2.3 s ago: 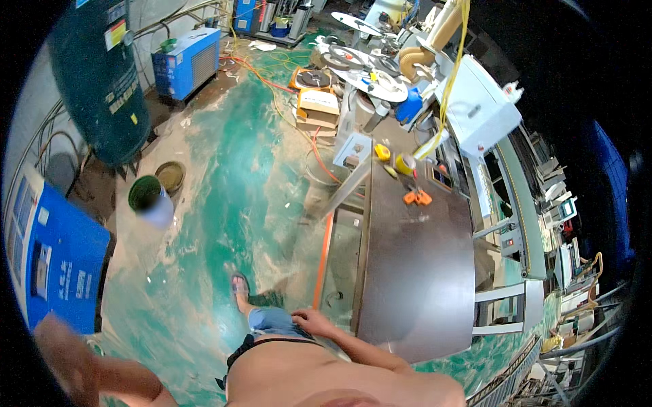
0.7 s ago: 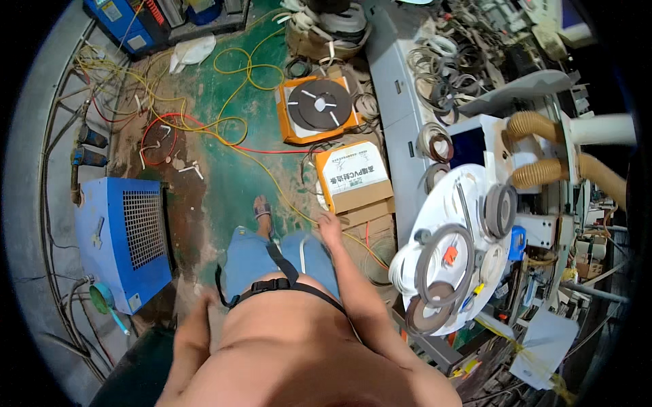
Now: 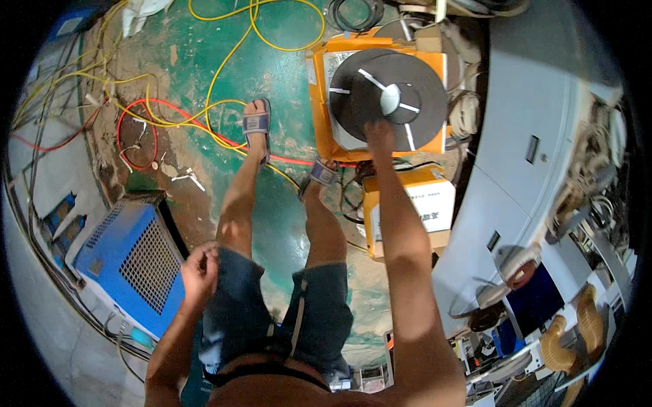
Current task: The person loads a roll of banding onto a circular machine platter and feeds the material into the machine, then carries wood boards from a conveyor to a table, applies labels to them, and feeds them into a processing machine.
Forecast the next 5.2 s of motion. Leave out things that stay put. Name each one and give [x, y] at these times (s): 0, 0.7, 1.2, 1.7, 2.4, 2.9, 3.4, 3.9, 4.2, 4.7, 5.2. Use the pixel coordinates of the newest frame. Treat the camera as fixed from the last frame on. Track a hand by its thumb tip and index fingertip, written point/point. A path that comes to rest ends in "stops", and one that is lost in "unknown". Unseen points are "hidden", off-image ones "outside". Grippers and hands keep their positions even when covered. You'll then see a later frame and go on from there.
brown edge banding roll: [387, 99] [461, 117] hidden hidden hidden hidden hidden hidden hidden hidden hidden
left hand: [212, 255]/[213, 248] [212, 207]/[213, 197] unknown
right hand: [363, 125]/[374, 124] [480, 110]/[454, 128] unknown

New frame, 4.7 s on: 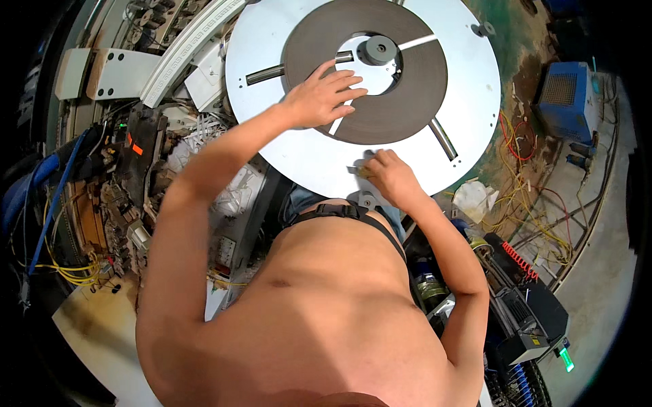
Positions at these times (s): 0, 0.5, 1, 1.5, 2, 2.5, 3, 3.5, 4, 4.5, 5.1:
brown edge banding roll: [365, 69] [372, 72] [377, 68] [385, 73] [382, 70] [402, 36] [361, 42] [377, 56] [382, 50] [382, 50] [377, 46]
yellow utility blade: [364, 171] [428, 152] [406, 173] [416, 154] [431, 157] [436, 165] [442, 171] [455, 117] [436, 83] [386, 161] [371, 160]
white tape strip: [337, 122] [397, 131] [434, 107] [187, 122] hidden hidden hidden hidden hidden hidden hidden
white tape strip: [418, 42] [396, 25] [393, 20] [393, 20] [393, 20] [381, 1] [417, 36] [417, 73] [417, 82] [401, 19] hidden
left hand: [352, 107]/[364, 90] [390, 132]/[402, 122] [423, 104]/[420, 97] [188, 125]/[191, 129] [375, 157]/[396, 112] [449, 80]/[445, 42] [268, 10]/[302, 7] [379, 44]/[383, 31] [404, 77]/[403, 70] [394, 37]/[394, 40] [210, 134]/[200, 124]
right hand: [376, 178]/[372, 168] [425, 151]/[417, 155] [411, 175]/[411, 185] [423, 153]/[416, 159] [438, 150]/[427, 155] [440, 160]/[428, 160] [446, 166]/[434, 166] [453, 119]/[443, 122] [436, 88]/[434, 93] [393, 162]/[393, 159] [313, 74]/[312, 55]

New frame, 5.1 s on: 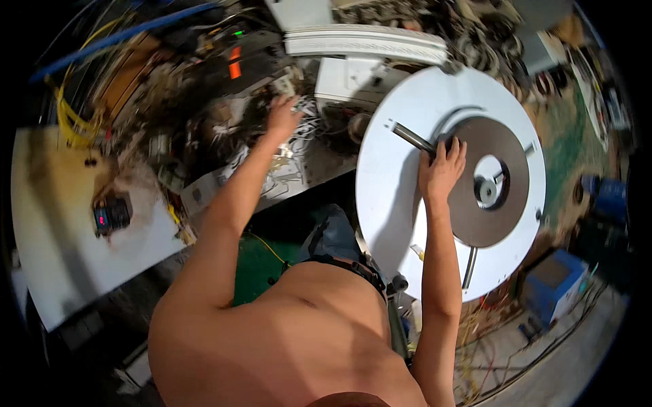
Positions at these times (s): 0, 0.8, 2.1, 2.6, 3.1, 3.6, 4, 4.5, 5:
brown edge banding roll: [487, 181] [487, 182] [487, 182] [487, 182] [484, 172] [494, 185] [482, 202] [490, 199] [490, 199]
left hand: [301, 115]/[300, 99] [298, 122]/[294, 119] [266, 89]/[265, 91] [277, 50]/[276, 48] [263, 34]/[260, 35] [274, 46]/[273, 45] [276, 49]/[276, 47] [267, 95]/[262, 99] [247, 71]/[249, 75]
right hand: [429, 156]/[441, 144] [303, 95]/[304, 86] [567, 24]/[568, 32] [419, 101]/[420, 96] [446, 134]/[448, 135] [477, 75]/[480, 74] [477, 82]/[474, 74] [301, 66]/[292, 62] [259, 64]/[253, 64]

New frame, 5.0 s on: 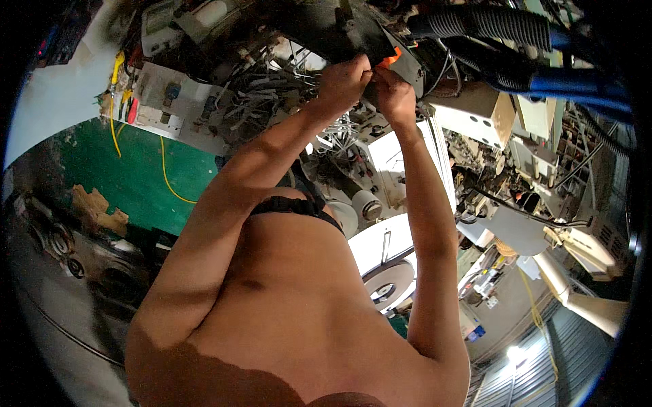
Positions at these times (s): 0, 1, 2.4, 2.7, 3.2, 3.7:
left hand: [372, 73]/[364, 72] [378, 86]/[377, 79] [388, 106]/[393, 88] [387, 102]/[390, 86] [370, 87]/[359, 76] [288, 346]/[296, 345]
right hand: [381, 80]/[377, 69] [397, 84]/[397, 85] [390, 57]/[392, 59] [390, 55]/[393, 59] [297, 216]/[310, 204] [320, 358]/[322, 354]

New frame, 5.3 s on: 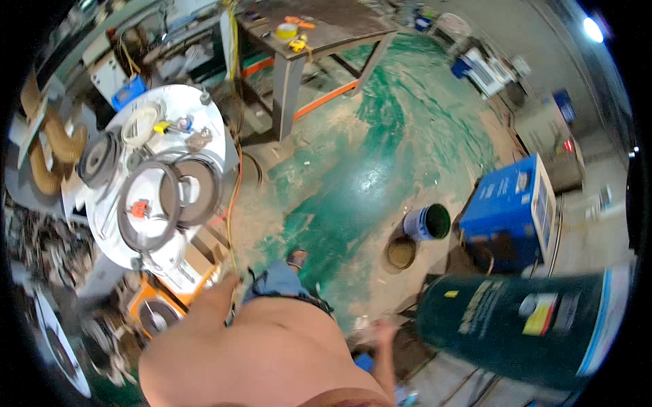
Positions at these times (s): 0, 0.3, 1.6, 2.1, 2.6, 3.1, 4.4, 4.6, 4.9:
left hand: [248, 270]/[245, 275] [359, 142]/[351, 148] [346, 18]/[337, 16] [349, 23]/[344, 23] outside/[298, 1] outside outside outside outside
right hand: [384, 320]/[385, 323] [398, 261]/[396, 266] [435, 56]/[435, 58] [377, 28]/[377, 31] outside outside outside outside outside

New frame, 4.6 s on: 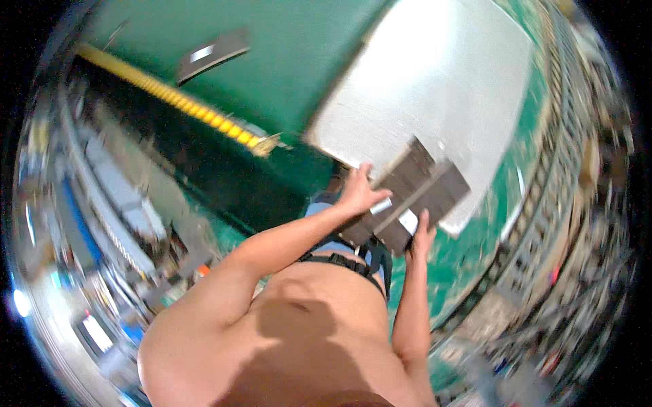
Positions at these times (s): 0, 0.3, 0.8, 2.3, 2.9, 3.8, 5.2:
stack of dark wood boards: [426, 207] [414, 225] [258, 223] [195, 366] [192, 358] [196, 357] [181, 350]
dark wood board with white label: [389, 190] [359, 207] [254, 221] [144, 285] [138, 304] [119, 267] hidden
dark wood board with white label: [212, 54] [212, 54] [212, 54] hidden hidden hidden [437, 88]
left hand: [385, 190]/[374, 172] [371, 192]/[366, 187] [275, 212]/[259, 188] [215, 356]/[215, 349] [216, 361]/[216, 353] [213, 365]/[218, 353] [208, 264]/[212, 264]
right hand: [427, 210]/[425, 211] [429, 218]/[426, 214] [317, 172]/[316, 165] [143, 266]/[141, 257] [149, 285]/[143, 269] [126, 254]/[122, 245] [409, 104]/[416, 98]

